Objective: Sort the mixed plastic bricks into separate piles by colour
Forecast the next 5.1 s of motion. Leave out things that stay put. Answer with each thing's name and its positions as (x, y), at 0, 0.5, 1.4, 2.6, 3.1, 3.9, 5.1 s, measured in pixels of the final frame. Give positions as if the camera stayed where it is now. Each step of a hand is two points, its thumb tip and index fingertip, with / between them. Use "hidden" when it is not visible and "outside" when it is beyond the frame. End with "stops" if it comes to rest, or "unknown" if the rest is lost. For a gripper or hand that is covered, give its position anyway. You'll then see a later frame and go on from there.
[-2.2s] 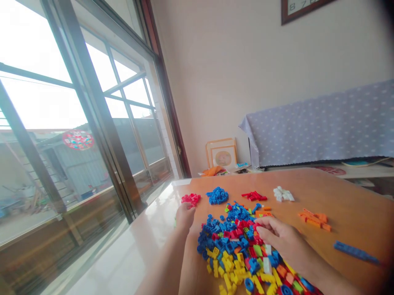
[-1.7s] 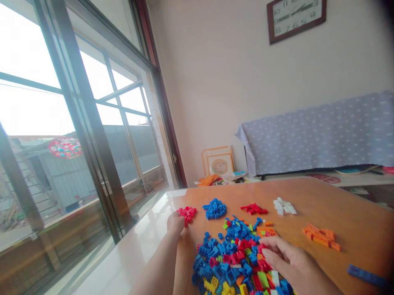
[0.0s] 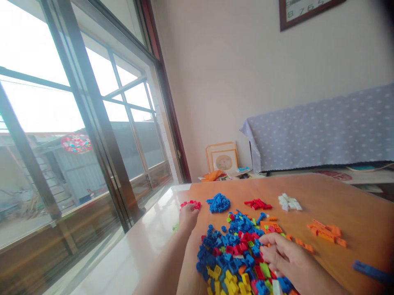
left hand: (199, 212)/(200, 211) (188, 210)/(187, 205) (200, 216)/(201, 215) (241, 233)/(241, 232) (240, 259)/(242, 248) (231, 240)/(231, 241) (248, 256)/(251, 257)
right hand: (264, 248)/(259, 247) (265, 246)/(262, 247) (272, 238)/(268, 244) (280, 236)/(273, 236) (274, 252)/(268, 254) (276, 253)/(273, 259) (278, 251)/(271, 250)

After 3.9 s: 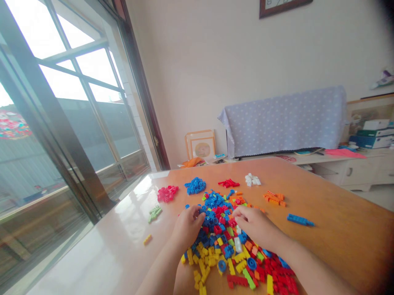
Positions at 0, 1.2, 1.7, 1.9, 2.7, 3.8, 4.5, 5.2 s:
left hand: (204, 215)/(204, 216) (216, 224)/(218, 225) (209, 220)/(214, 214) (210, 220)/(214, 212) (229, 246)/(229, 224) (215, 223)/(220, 223) (216, 224)/(220, 224) (218, 228)/(221, 218)
right hand: (237, 218)/(235, 223) (240, 217)/(234, 217) (254, 213)/(250, 214) (265, 215)/(266, 221) (252, 210)/(246, 205) (247, 210)/(245, 214) (243, 213)/(239, 214) (232, 221)/(229, 222)

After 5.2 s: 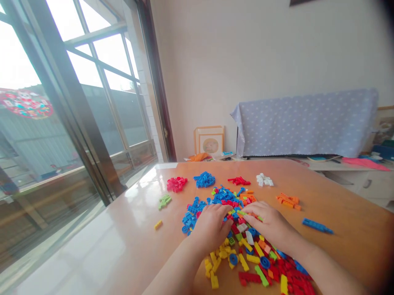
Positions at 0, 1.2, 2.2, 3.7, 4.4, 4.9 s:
left hand: (232, 222)/(236, 212) (171, 201)/(173, 201) (179, 206)/(181, 206) (217, 195)/(217, 192) (242, 227)/(245, 221) (228, 213)/(236, 210)
right hand: (246, 216)/(242, 217) (247, 214)/(244, 212) (249, 215)/(247, 211) (275, 208)/(268, 208) (256, 213)/(248, 209) (259, 215)/(259, 220)

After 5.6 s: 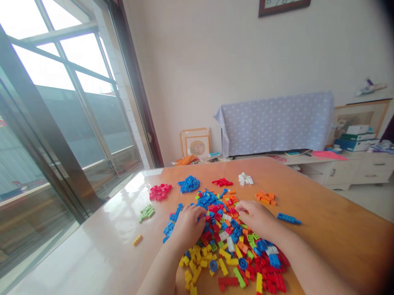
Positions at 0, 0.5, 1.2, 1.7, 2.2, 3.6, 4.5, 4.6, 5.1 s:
left hand: (204, 217)/(208, 217) (208, 219)/(210, 222) (214, 225)/(216, 223) (207, 217)/(212, 212) unknown
right hand: (242, 213)/(239, 215) (239, 212)/(238, 217) (233, 215)/(232, 221) stops

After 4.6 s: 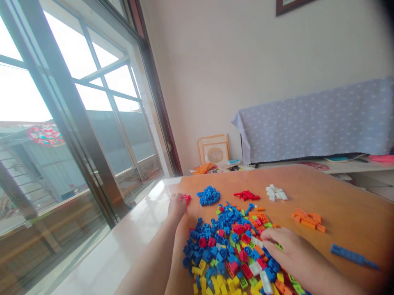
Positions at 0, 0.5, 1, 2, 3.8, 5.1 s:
left hand: (184, 200)/(186, 199) (178, 203)/(179, 203) (193, 213)/(195, 210) (203, 226)/(205, 226) (202, 198)/(200, 198) unknown

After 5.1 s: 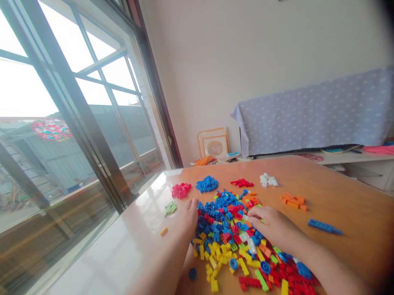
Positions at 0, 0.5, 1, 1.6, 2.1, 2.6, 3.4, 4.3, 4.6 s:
right hand: (251, 217)/(253, 225) (247, 231)/(242, 229) (248, 224)/(244, 227) (270, 209)/(265, 210) (269, 210)/(261, 205) (254, 221)/(242, 215) (250, 224)/(246, 214) (264, 238)/(265, 243) (259, 239)/(265, 245)

